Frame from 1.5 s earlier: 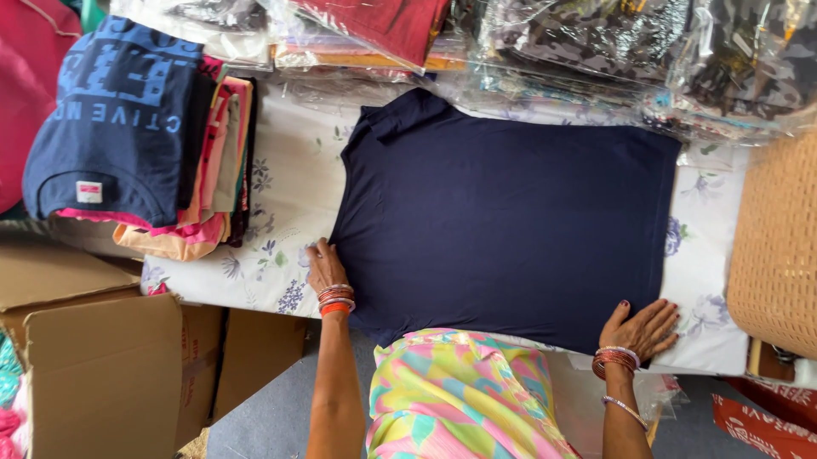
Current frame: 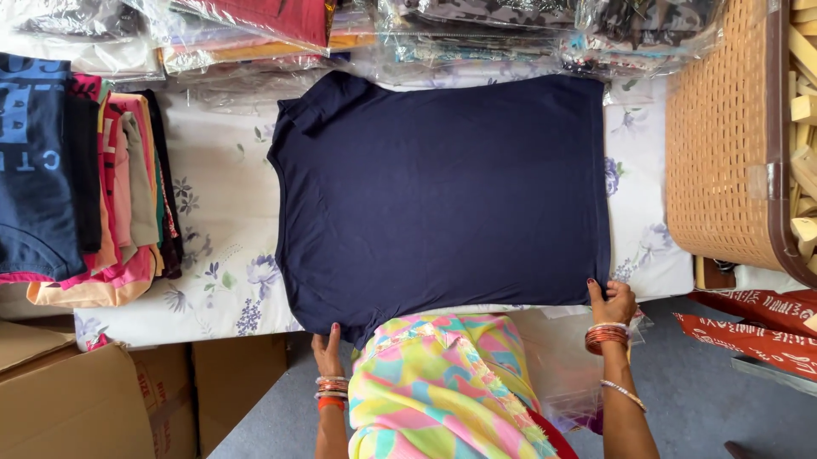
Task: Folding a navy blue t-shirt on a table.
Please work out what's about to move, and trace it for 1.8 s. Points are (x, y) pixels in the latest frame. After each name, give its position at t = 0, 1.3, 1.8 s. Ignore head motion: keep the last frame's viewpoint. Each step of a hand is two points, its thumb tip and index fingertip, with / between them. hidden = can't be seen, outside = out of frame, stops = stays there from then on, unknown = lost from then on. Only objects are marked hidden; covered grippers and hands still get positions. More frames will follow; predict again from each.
navy blue t-shirt: (440, 198) (443, 178) (462, 174)
left hand: (332, 324)/(318, 324) (292, 193)/(297, 184) (281, 234)/(280, 230)
right hand: (591, 281)/(610, 282) (595, 209)/(598, 206) (592, 207)/(608, 219)

